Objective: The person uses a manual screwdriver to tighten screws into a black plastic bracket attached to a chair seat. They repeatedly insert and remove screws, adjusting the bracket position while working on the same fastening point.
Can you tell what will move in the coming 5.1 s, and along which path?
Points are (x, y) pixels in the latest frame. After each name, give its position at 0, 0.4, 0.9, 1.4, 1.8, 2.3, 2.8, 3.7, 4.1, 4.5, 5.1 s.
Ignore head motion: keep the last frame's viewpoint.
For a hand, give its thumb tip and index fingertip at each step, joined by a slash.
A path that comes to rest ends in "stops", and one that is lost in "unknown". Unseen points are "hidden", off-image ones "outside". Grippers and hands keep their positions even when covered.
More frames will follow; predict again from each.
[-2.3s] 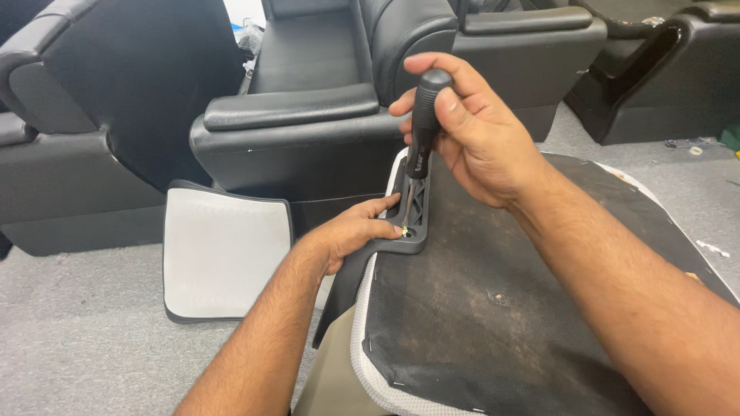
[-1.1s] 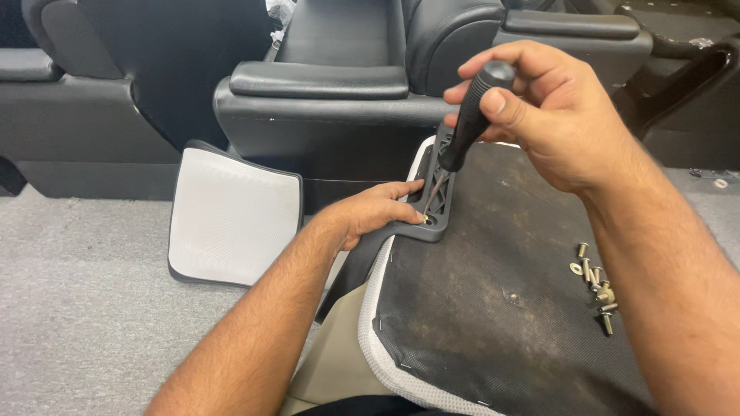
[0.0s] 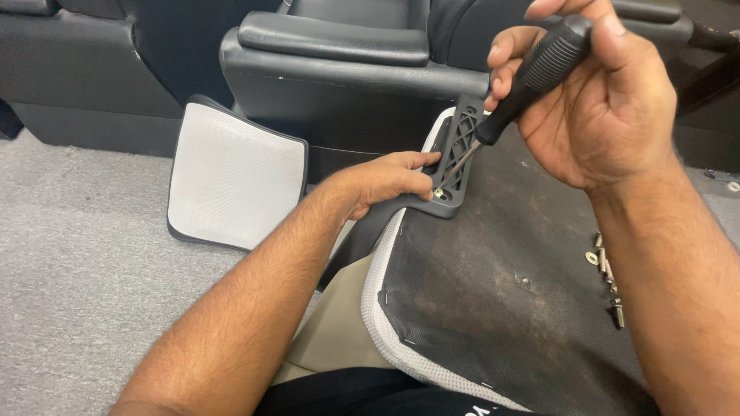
black-handled screwdriver: (516, 102) (508, 103) (502, 103) (579, 89) (497, 142) (477, 161) (469, 175) (466, 173) (474, 182) (468, 173) (508, 150)
brass-colored screw: (438, 193) (438, 191) (445, 194) (444, 194) (443, 195) (439, 190) (442, 193) (442, 195) (444, 194) (442, 193) (466, 171)
left hand: (423, 201)/(431, 157) (422, 198)/(430, 157) (422, 199)/(432, 154) (439, 193)/(431, 152) (441, 193)/(431, 157) (432, 192)/(434, 150) (442, 186)/(436, 152) (427, 189)/(432, 153) (428, 189)/(434, 151) (428, 190)/(434, 154) (432, 196)/(435, 157)
right hand: (615, 18)/(548, 25) (577, 16)/(543, 20) (553, 36)/(538, 2) (637, 9)/(596, 47) (474, 153)/(495, 135) (453, 183)/(461, 167) (444, 204)/(447, 187) (444, 201)/(446, 191) (456, 211)/(443, 191) (451, 200)/(451, 192) (480, 177)/(478, 168)

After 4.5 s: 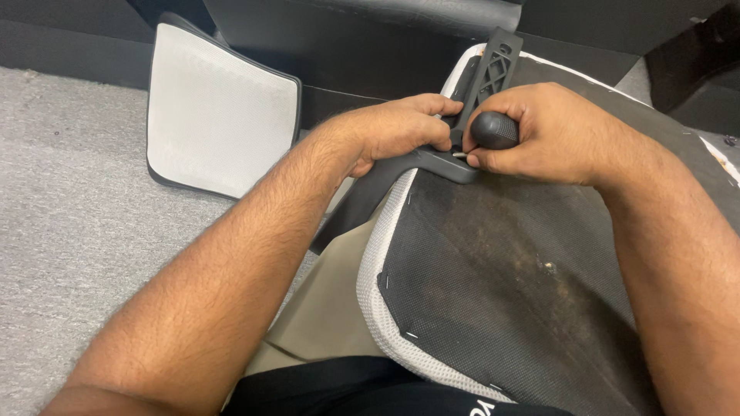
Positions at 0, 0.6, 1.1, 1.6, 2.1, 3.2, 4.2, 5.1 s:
black-handled screwdriver: (495, 131) (549, 104) (533, 123) (537, 124) (508, 137) (490, 130) (499, 117) (499, 117)
black plastic armrest bracket: (458, 139) (472, 151) (473, 158) (474, 159) (464, 169) (459, 168) (461, 166) (456, 170)
brass-colored screw: (460, 155) (493, 129) (484, 147) (485, 152) (471, 161) (462, 158) stops
left hand: (445, 151)/(453, 107) (449, 158)/(453, 111) (457, 156)/(447, 88) (453, 155)/(446, 96) stops
right hand: (471, 163)/(472, 154) (509, 137)/(507, 125) (501, 154)/(500, 142) (503, 158)/(499, 144) (487, 162)/(481, 152) (470, 158)/(481, 136) (470, 153)/(481, 126) (464, 156)/(485, 123)

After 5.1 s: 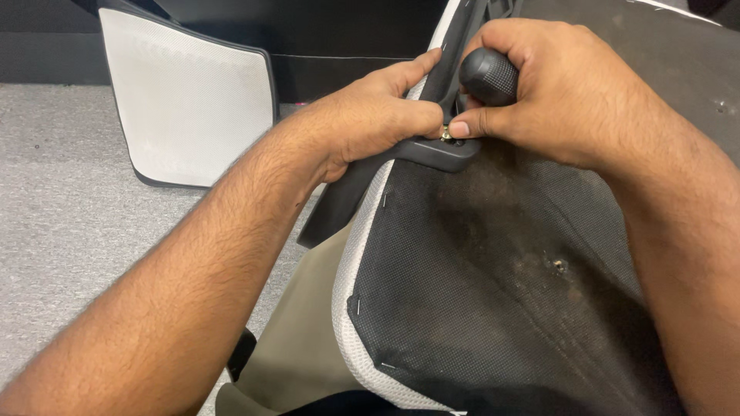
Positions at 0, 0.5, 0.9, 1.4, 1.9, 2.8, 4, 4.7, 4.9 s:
black-handled screwdriver: (489, 77) (486, 78) (492, 75) (487, 98) (480, 103) (484, 96) (480, 104) (479, 96) (478, 95)
right hand: (452, 131)/(474, 88) (455, 126)/(473, 83) (464, 123)/(477, 88) (451, 139)/(465, 122) (454, 145)/(467, 132) (461, 137)/(460, 122) (460, 139)/(469, 129) (449, 138)/(465, 122) (446, 138)/(466, 122)

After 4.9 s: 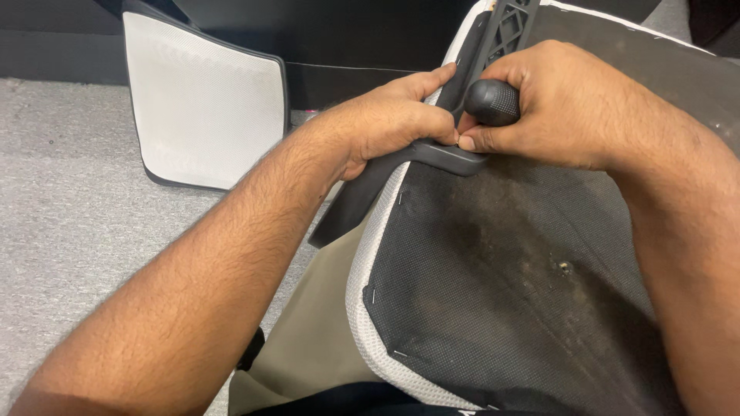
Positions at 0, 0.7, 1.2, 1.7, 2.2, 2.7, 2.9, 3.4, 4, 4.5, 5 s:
black-handled screwdriver: (491, 103) (603, 23) (605, 62) (510, 71) (493, 91) (483, 102) (485, 98) (511, 82) (490, 99) (480, 97) (483, 92)
black plastic armrest bracket: (456, 155) (472, 128) (470, 127) (463, 137) (449, 156) (446, 157) (449, 153) (456, 150) stops
brass-colored screw: (457, 142) (458, 138) (457, 134) (456, 138) (461, 139) (456, 143) (458, 140) (474, 132) (465, 142) stops
left hand: (447, 145)/(438, 71) (446, 143)/(437, 74) (440, 140)/(435, 67) (449, 139)/(446, 61) (448, 144)/(451, 68) (447, 140)/(455, 64) (439, 137)/(450, 66) (447, 139)/(449, 61) (458, 136)/(448, 60) (460, 138)/(474, 69) (456, 138)/(463, 65)
right hand: (459, 142)/(479, 128) outside/(605, 13) (556, 55)/(556, 55) (488, 125)/(489, 100) (465, 135)/(461, 95) (468, 141)/(454, 105) (477, 139)/(459, 102) (494, 130)/(484, 97) (486, 141)/(477, 94) (478, 141)/(466, 81) (464, 130)/(464, 85)

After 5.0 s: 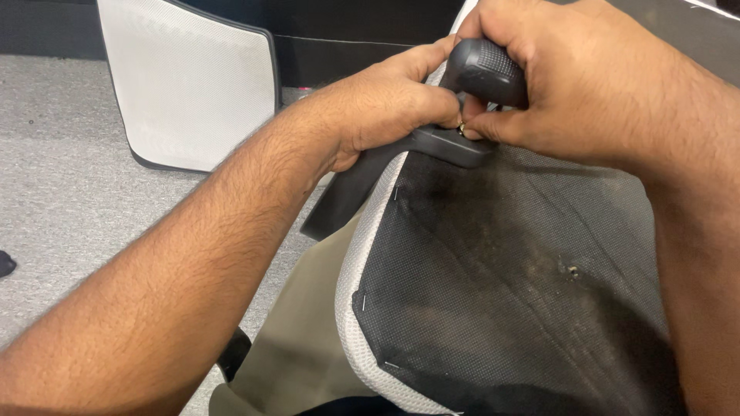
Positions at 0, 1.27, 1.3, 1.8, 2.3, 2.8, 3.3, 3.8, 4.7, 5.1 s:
black-handled screwdriver: (487, 73) (501, 73) (501, 70) (502, 74) (505, 81) (500, 82) (565, 10) outside outside outside
black plastic armrest bracket: (456, 143) (456, 145) (456, 144) (456, 143) (457, 145) (454, 149) (478, 119) (472, 108) stops
left hand: (457, 127)/(465, 42) (444, 129)/(449, 44) (443, 129)/(451, 44) (443, 129)/(446, 42) (447, 132)/(444, 43) (452, 138)/(462, 46) (450, 134)/(443, 51) (443, 128)/(437, 48) stops
right hand: (465, 117)/(466, 65) (469, 118)/(460, 63) (460, 115)/(451, 63) (471, 114)/(467, 68) (476, 118)/(472, 72) (467, 123)/(468, 75) (526, 53)/(549, 58) outside outside outside

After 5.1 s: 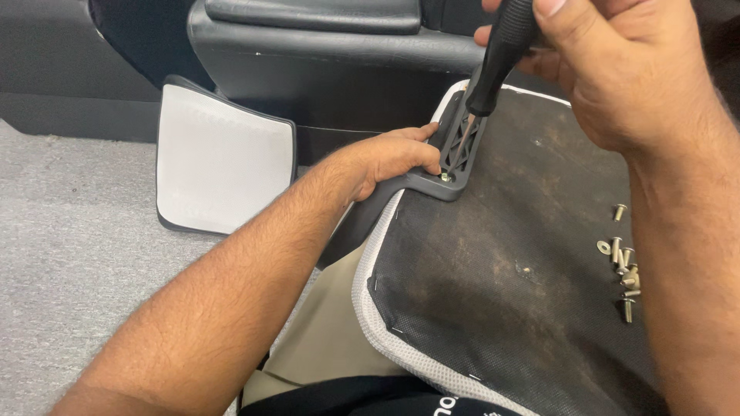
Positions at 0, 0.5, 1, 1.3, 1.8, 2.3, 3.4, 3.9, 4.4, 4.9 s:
black-handled screwdriver: (491, 76) (511, 86) (513, 97) (501, 83) (504, 75) (522, 79) (510, 90) (520, 88) (518, 86) (505, 94)
black plastic armrest bracket: (452, 166) (451, 168) (451, 168) (451, 170) (452, 168) (452, 170) (450, 183) stops
left hand: (432, 176)/(424, 130) (430, 176)/(425, 132) (430, 175)/(426, 131) (428, 171)/(427, 130) (430, 170)/(428, 131) (429, 173)/(428, 133) (434, 180)/(431, 145) stops
right hand: outside (584, 9)/(529, 24) (556, 8)/(536, 38) (575, 6)/(522, 34) (563, 6)/(519, 10) outside/(545, 3) (545, 27)/(529, 23) (526, 75)/(524, 23) (506, 73)/(548, 20) (507, 64)/(518, 15)

